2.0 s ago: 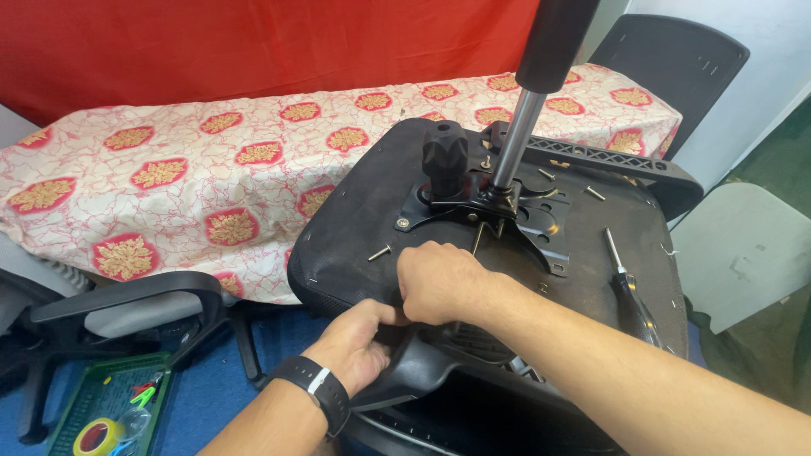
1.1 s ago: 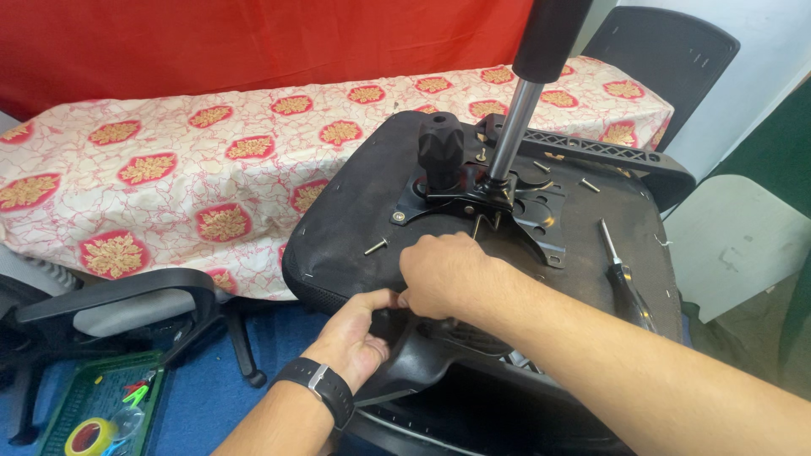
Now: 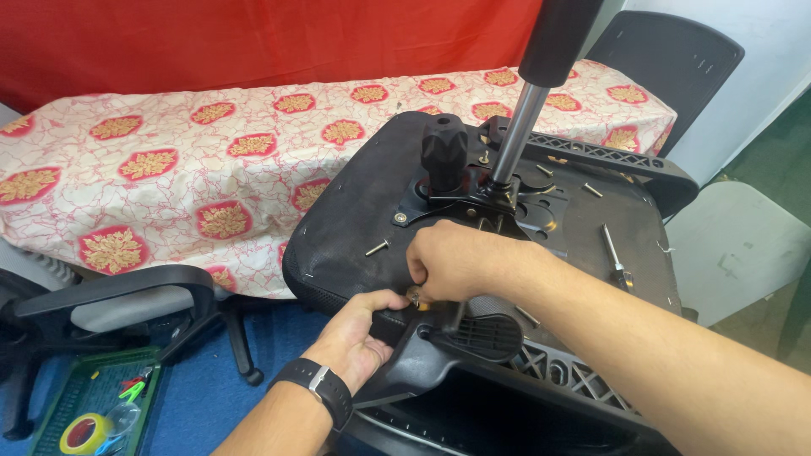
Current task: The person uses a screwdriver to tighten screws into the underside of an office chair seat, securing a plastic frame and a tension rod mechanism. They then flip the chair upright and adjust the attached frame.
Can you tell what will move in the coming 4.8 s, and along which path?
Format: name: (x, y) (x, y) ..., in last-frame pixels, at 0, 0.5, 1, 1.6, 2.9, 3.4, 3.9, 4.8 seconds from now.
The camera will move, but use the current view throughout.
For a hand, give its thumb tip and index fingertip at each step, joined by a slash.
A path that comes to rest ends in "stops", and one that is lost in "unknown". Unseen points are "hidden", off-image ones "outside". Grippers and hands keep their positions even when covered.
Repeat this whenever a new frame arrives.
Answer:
left hand: (403, 301)/(405, 301) (401, 298)/(405, 297) (399, 300)/(403, 306) (404, 301)/(392, 287) (419, 294)/(400, 303) (419, 294)/(415, 309) (421, 299)/(407, 316) (401, 289)/(405, 310)
right hand: (423, 303)/(430, 284) (426, 298)/(410, 298) (418, 302)/(415, 296) (417, 297)/(401, 264) (432, 293)/(430, 274) (414, 313)/(413, 282) (418, 313)/(415, 292) (405, 312)/(414, 295)

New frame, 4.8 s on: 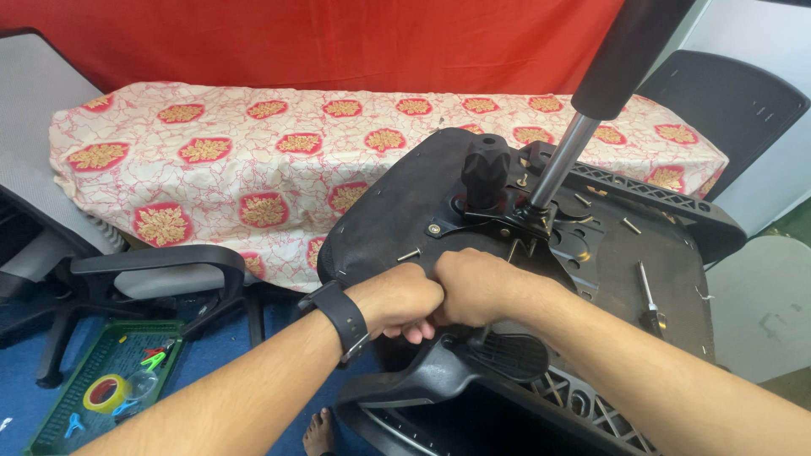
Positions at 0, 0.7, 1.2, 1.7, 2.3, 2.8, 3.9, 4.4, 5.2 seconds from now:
black plastic lattice armrest: (549, 386) (537, 392) (531, 393) (531, 395) (540, 394) (545, 389) stops
left hand: (431, 299)/(432, 321) (421, 324)/(434, 293) (415, 317)/(437, 292) (445, 313)/(439, 299) (454, 309)/(439, 303) (454, 306)/(434, 306) (438, 308)/(446, 319) (430, 309)/(431, 326) (446, 322)/(446, 297)
right hand: (434, 323)/(444, 308) (446, 313)/(439, 294) (444, 316)/(431, 295) (439, 286)/(446, 273) (473, 310)/(483, 301) (467, 309)/(469, 291) (442, 318)/(441, 303) (446, 324)/(445, 309) (447, 293)/(442, 288)

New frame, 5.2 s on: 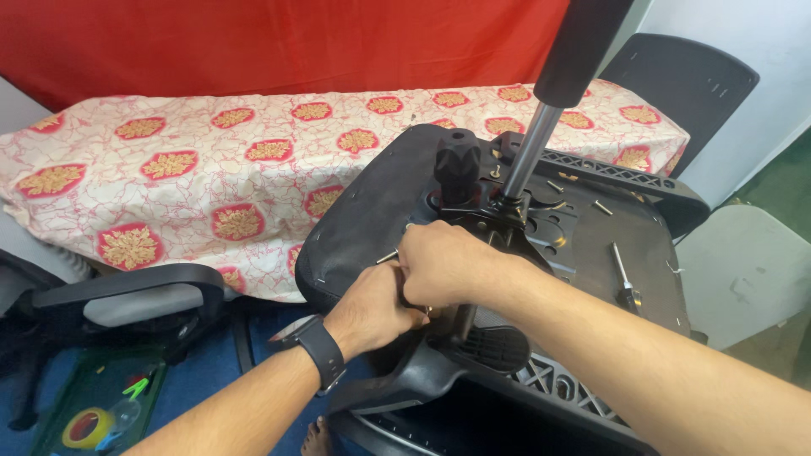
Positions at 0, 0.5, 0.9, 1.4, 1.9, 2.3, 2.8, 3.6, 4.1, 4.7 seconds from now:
black plastic lattice armrest: (532, 372) (536, 371) (536, 379) (534, 381) (528, 382) (533, 378) (565, 385) (555, 388) (544, 378) (537, 370)
left hand: (428, 318)/(426, 294) (425, 311)/(415, 299) (429, 318)/(415, 309) (429, 318)/(418, 304) (411, 313)/(415, 297) (423, 305)/(421, 291) (412, 317)/(418, 299) (415, 410)/(410, 305) (403, 335)/(392, 309) (374, 269)/(377, 279)
right hand: (427, 289)/(422, 284) (426, 293)/(431, 283) (415, 309)/(454, 295) (432, 308)/(449, 295) (437, 307)/(433, 294) (431, 305)/(426, 293) (476, 263)/(463, 270) (506, 402)/(517, 337) (492, 395)/(511, 336) (476, 368)/(490, 313)

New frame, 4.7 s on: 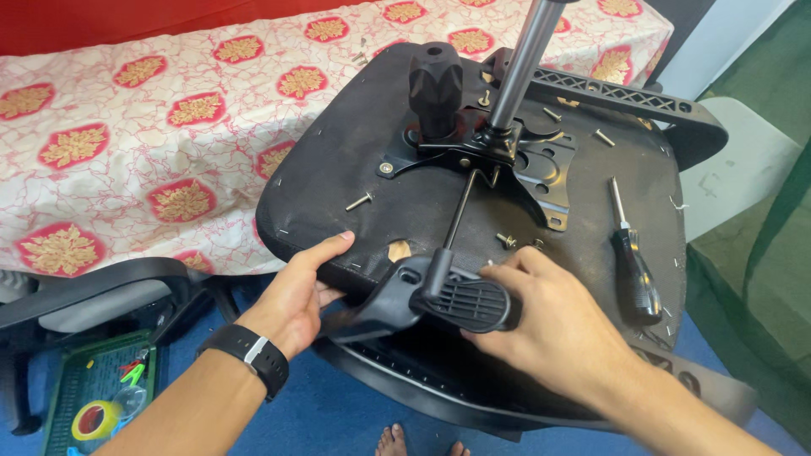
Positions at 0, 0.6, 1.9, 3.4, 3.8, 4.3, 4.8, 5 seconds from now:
black plastic lattice armrest: (539, 329) (519, 310) (532, 316) (512, 305) (510, 297) (501, 289) (512, 302) (512, 303)
left hand: (348, 238)/(355, 245) (339, 230)/(359, 244) (363, 229)/(327, 263) (331, 221)/(332, 226) (336, 258)/(315, 268) (478, 319)/(463, 305) (494, 299)/(468, 299) (498, 295)/(464, 308)
right hand: (473, 336)/(482, 272) (451, 313)/(475, 256) (465, 313)/(475, 258) (474, 316)/(483, 263) (470, 310)/(487, 263) (495, 280)/(487, 246) (620, 203)/(605, 212) (677, 173)/(672, 189)

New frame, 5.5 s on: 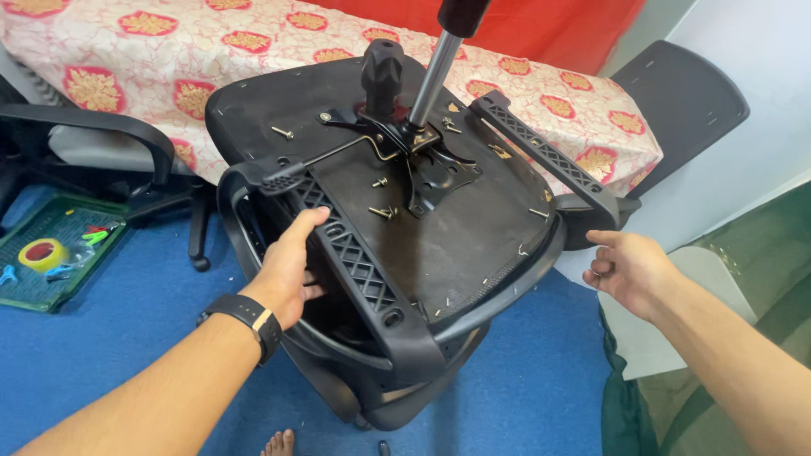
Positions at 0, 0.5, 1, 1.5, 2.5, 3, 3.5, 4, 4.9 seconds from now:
black office chair seat with gas lift: (390, 175) (398, 196) (409, 189) (407, 194) (405, 191) (411, 189) (418, 192) (418, 200) (417, 204)
black plastic lattice armrest: (338, 237) (329, 262) (323, 255) (314, 262) (329, 262) (329, 264) (328, 268) (326, 265) (333, 277)
black plastic lattice armrest: (545, 152) (545, 152) (545, 152) (518, 155) (506, 157) (515, 155) (525, 155) (518, 164) (517, 162)
left hand: (322, 213)/(331, 232) (319, 235)/(326, 254) (311, 222)/(327, 246) (299, 223)/(327, 244) (324, 224)/(346, 243) (323, 224)/(340, 240) (320, 233)/(342, 254) (317, 232)/(340, 253) (322, 244)/(344, 260)
right hand: (601, 239)/(584, 235) (640, 182)/(629, 185) (606, 173)/(595, 162) (536, 177)/(524, 184) (523, 166)/(515, 173) (536, 165)/(525, 169) (540, 164)/(532, 168) (532, 174)/(519, 179) (523, 165)/(513, 174)

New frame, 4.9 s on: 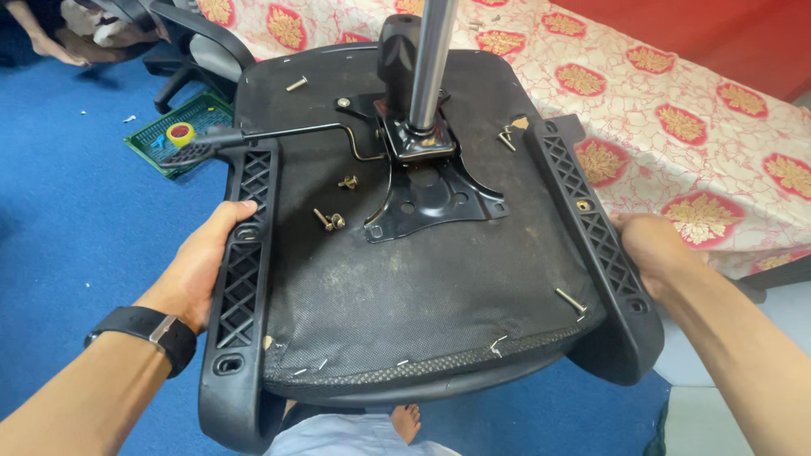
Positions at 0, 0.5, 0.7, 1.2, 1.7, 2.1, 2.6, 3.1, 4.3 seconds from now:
black office chair seat with gas lift: (408, 209) (411, 185) (412, 177) (409, 179) (408, 184) (410, 188) (403, 189) (404, 191) (393, 195)
black plastic lattice armrest: (246, 247) (241, 234) (241, 222) (250, 226) (246, 235) (253, 232) (247, 232) (249, 237) (247, 230)
black plastic lattice armrest: (587, 212) (601, 189) (596, 177) (586, 176) (590, 181) (585, 186) (577, 184) (581, 188) (588, 185)
left hand: (249, 208)/(273, 235) (244, 194)/(275, 208) (245, 185)/(270, 201) (251, 189)/(277, 207) (248, 201)/(276, 215) (253, 194)/(280, 220) (250, 192)/(279, 216) (253, 195)/(284, 213) (247, 189)/(279, 215)
right hand: (603, 219)/(582, 225) (620, 192)/(599, 195) (614, 181)/(603, 186) (605, 175)/(591, 181) (611, 179)/(597, 189) (609, 195)/(593, 199) (606, 204)/(594, 209) (601, 209)/(588, 215) (551, 355)/(537, 375)

